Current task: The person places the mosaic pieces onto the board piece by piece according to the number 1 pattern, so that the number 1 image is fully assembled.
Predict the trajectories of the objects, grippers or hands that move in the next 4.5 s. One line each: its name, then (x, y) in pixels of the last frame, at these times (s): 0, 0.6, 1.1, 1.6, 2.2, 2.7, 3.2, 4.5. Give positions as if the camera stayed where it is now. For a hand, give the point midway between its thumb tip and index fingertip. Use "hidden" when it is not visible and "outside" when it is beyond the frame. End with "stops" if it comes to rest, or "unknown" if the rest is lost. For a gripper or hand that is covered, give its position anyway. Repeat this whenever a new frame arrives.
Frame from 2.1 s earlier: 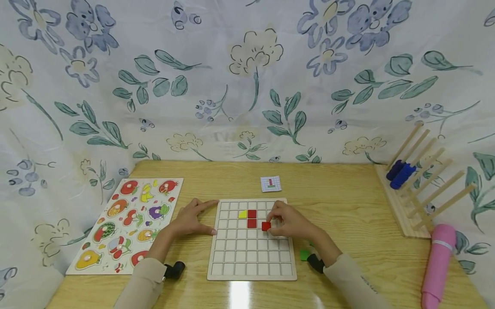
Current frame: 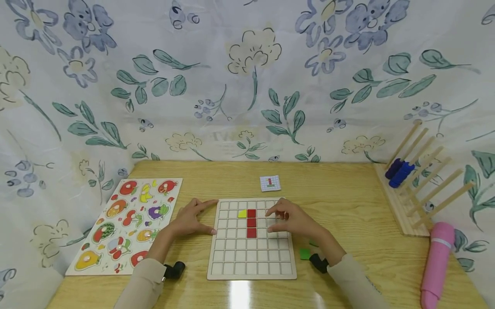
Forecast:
green square mosaic tile: (307, 229) (307, 229) (307, 229) (307, 229) (309, 229) (305, 227) (291, 228) (251, 237)
right hand: (261, 223) (290, 222) (301, 224) (303, 226) (305, 231) (300, 229) (286, 230) (247, 241)

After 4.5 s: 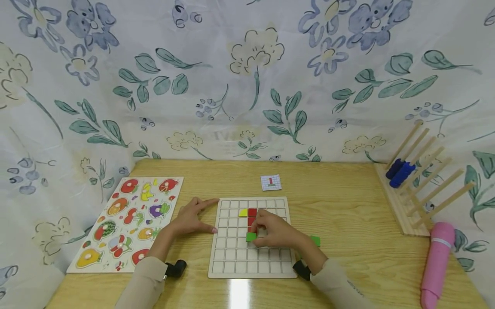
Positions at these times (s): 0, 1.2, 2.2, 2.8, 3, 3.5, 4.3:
green square mosaic tile: (251, 237) (241, 243) stops
right hand: (247, 241) (239, 245) (254, 230) (278, 228) (285, 229) (299, 233) (308, 242)

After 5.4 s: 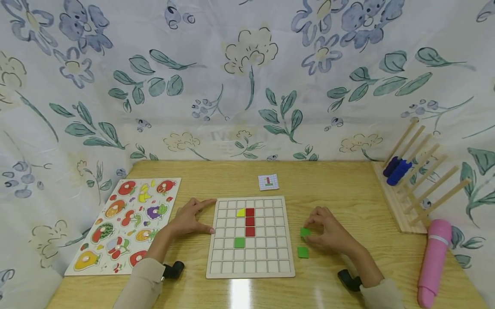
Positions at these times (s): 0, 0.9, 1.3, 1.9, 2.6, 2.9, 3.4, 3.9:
green square mosaic tile: (306, 233) (290, 233) (283, 233) (268, 234) (252, 236) (251, 235) (251, 241) (250, 242)
right hand: (299, 235) (284, 236) (277, 237) (262, 238) (246, 240) (245, 239) (246, 243) (245, 244)

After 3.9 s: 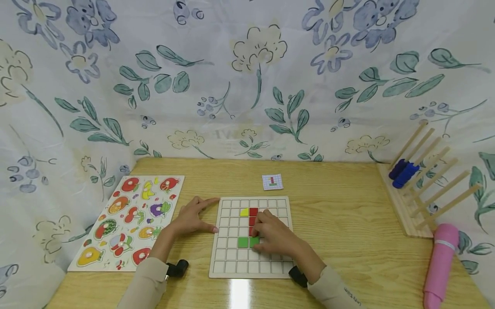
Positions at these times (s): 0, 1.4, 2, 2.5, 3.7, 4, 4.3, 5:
green square mosaic tile: (308, 254) (308, 254) (308, 254) (308, 254) (308, 248) (305, 245) (300, 242) (282, 240)
right hand: (249, 244) (265, 239) (285, 242) (296, 250) (301, 251) (298, 247) (293, 244) (276, 242)

